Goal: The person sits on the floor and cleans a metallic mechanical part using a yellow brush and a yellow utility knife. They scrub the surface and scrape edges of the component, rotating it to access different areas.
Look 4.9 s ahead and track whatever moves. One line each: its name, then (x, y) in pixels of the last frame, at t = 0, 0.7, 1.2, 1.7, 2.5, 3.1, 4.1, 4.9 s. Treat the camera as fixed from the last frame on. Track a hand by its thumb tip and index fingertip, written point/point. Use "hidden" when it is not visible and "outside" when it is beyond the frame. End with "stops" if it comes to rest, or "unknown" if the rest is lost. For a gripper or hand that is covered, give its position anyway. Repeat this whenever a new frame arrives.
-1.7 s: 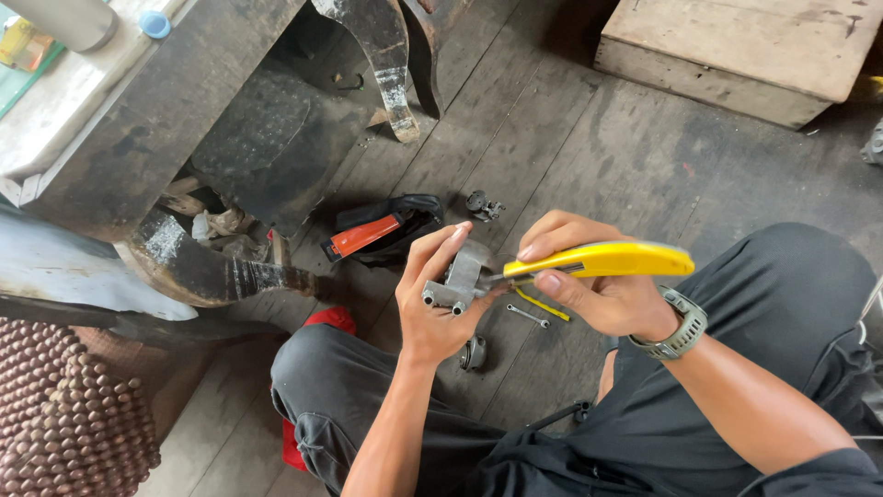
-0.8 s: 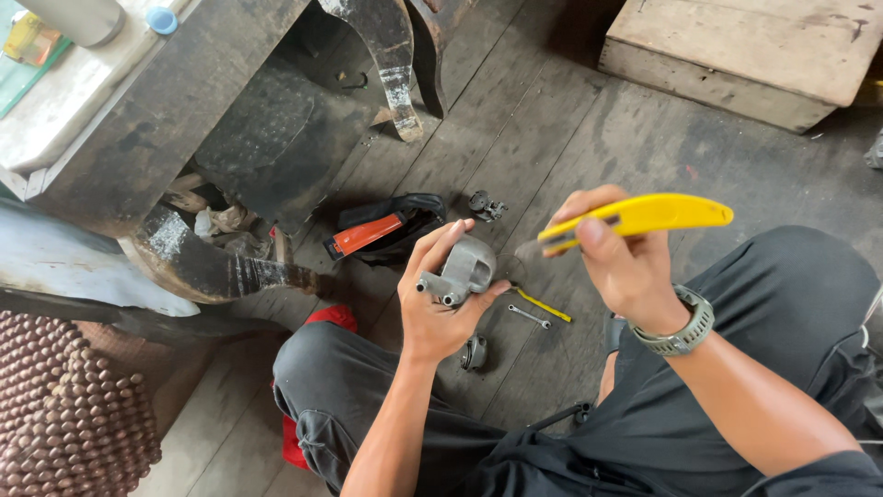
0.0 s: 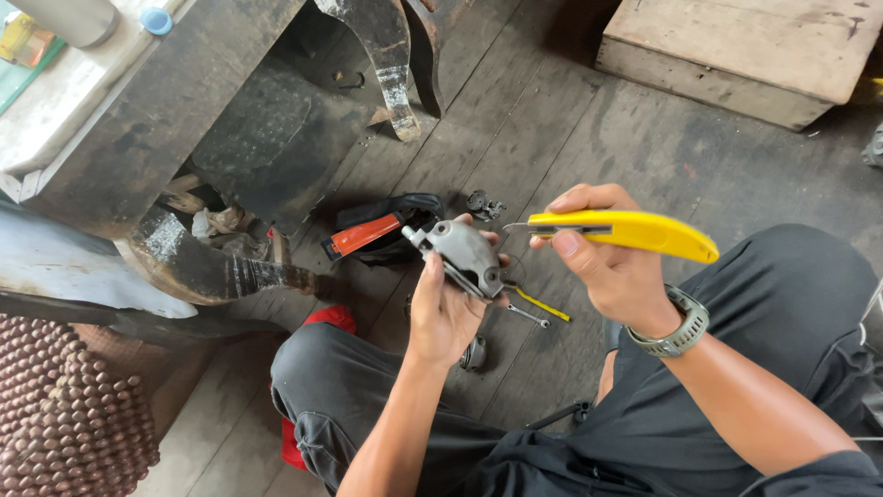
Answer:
grey metal mechanical part: (459, 257) (425, 261) (420, 265) (423, 265) (423, 265) (419, 264) (421, 264) (414, 263)
yellow utility knife: (618, 231) (583, 282) (563, 312) (549, 334) (549, 328) (572, 299) (558, 311) (548, 333)
left hand: (434, 257)/(469, 220) (407, 279)/(419, 213) (404, 285)/(408, 218) (409, 291)/(413, 221) (404, 287)/(420, 218) (400, 286)/(420, 215) (400, 285)/(423, 217) (393, 285)/(407, 219)
right hand: (556, 232)/(559, 212) (514, 284)/(521, 264) (500, 298)/(514, 274) (491, 295)/(502, 280) (491, 314)/(484, 300) (507, 301)/(503, 284) (497, 307)/(495, 285) (490, 320)/(499, 297)

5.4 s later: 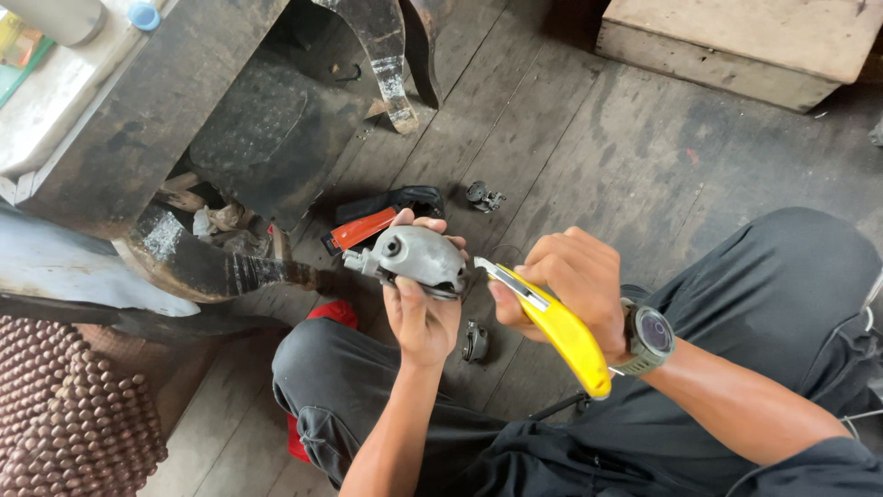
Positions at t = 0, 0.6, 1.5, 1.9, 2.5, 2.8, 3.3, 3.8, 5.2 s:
grey metal mechanical part: (415, 258) (417, 258) (413, 256) (412, 258) (411, 257) (412, 259) (424, 264) (453, 267) (460, 281)
yellow utility knife: (553, 322) (560, 321) (539, 326) (541, 324) (550, 320) (573, 309) (592, 259) (625, 223) (636, 221)
left hand: (400, 283)/(406, 213) (404, 284)/(409, 213) (402, 280)/(403, 214) (398, 283)/(405, 214) (394, 280)/(405, 214) (383, 278)/(406, 211) (376, 262)/(434, 217) (411, 252)/(467, 220) (426, 250)/(500, 255)
right hand: (493, 302)/(513, 284) (495, 287)/(524, 282) (485, 293)/(503, 283) (481, 303)/(491, 286) (488, 297)/(498, 284) (505, 277)/(521, 272) (536, 227)/(551, 214) (564, 215)/(559, 203) (584, 209)/(576, 208)

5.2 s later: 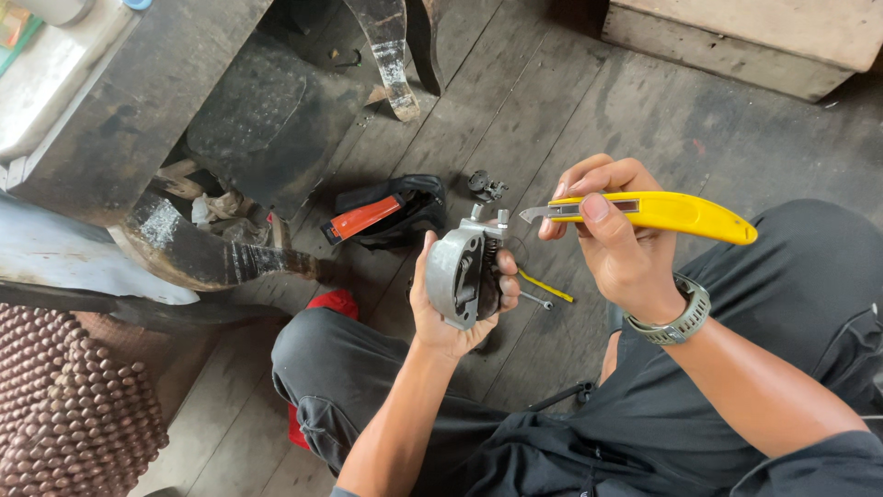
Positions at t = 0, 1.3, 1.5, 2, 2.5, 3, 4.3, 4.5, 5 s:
grey metal mechanical part: (462, 272) (455, 253) (453, 252) (462, 251) (457, 252) (454, 256) (439, 265) (447, 266) (465, 253)
yellow utility knife: (646, 211) (642, 203) (602, 233) (546, 249) (546, 255) (557, 242) (523, 244) (548, 225) (562, 231)
left hand: (427, 240)/(503, 245) (402, 231)/(480, 228) (390, 247)/(464, 223) (415, 252)/(446, 212) (424, 271)/(439, 223) (393, 269)/(456, 191) (378, 293)/(403, 226) (396, 295)/(414, 228) (442, 281)/(448, 231)
right hand: (592, 199)/(583, 197) (637, 175)/(600, 145) (563, 198)/(553, 171) (499, 244)/(507, 222) (492, 252)/(502, 226) (508, 232)/(513, 217) (491, 267)/(506, 218) (510, 227)/(522, 204) (507, 260)/(544, 211)

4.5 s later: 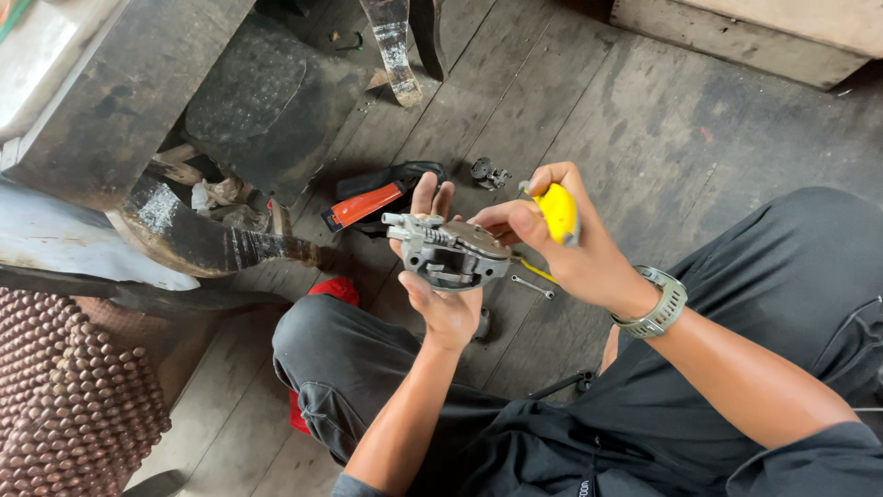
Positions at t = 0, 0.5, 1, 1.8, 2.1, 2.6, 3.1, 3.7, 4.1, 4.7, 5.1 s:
grey metal mechanical part: (451, 253) (469, 239) (470, 240) (470, 242) (472, 244) (472, 245) (481, 240) (473, 246) (471, 253) (498, 271) (499, 262)
yellow utility knife: (555, 211) (568, 217) (561, 221) (554, 236) (551, 253) (555, 254) (568, 217) (553, 242) (557, 243) (573, 232) (562, 217)
left hand: (399, 281)/(418, 213) (446, 268)/(452, 217) (439, 253)/(459, 225) (432, 255)/(454, 232) (433, 266)/(460, 215) (430, 257)/(455, 219) (443, 260)/(465, 227) (429, 260)/(449, 223) (430, 276)/(451, 247) (491, 298)/(482, 241) (470, 284)/(489, 236)
right hand: (516, 213)/(528, 190) (512, 247)/(551, 196) (510, 243)/(546, 204) (505, 247)/(540, 216) (497, 270)/(541, 237) (497, 279)/(554, 242) (513, 241)/(564, 200) (497, 254)/(547, 226) (494, 265)/(558, 230) (514, 237)/(572, 212) (527, 217)/(561, 199)

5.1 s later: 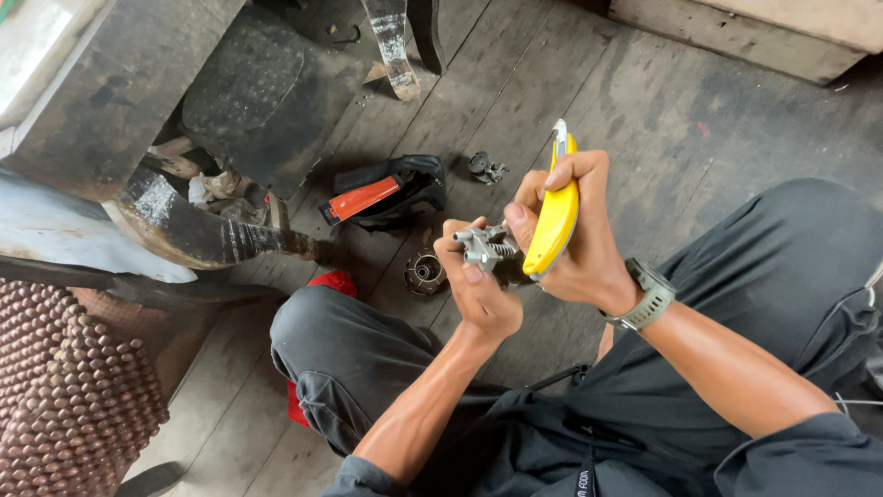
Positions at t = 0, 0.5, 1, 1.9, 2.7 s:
grey metal mechanical part: (494, 253) (496, 244) (506, 253) (509, 259) (435, 198)
yellow utility knife: (556, 207) (559, 188) (572, 173) (629, 115) hidden
left hand: (465, 274)/(484, 227) (459, 253)/(486, 238) (524, 268)/(482, 233) (538, 298)/(471, 247) (460, 227)/(405, 183)
right hand: (522, 208)/(555, 190) (523, 189)/(547, 171) (546, 169)/(556, 158) (617, 99)/(587, 97) (509, 291)/(521, 286)

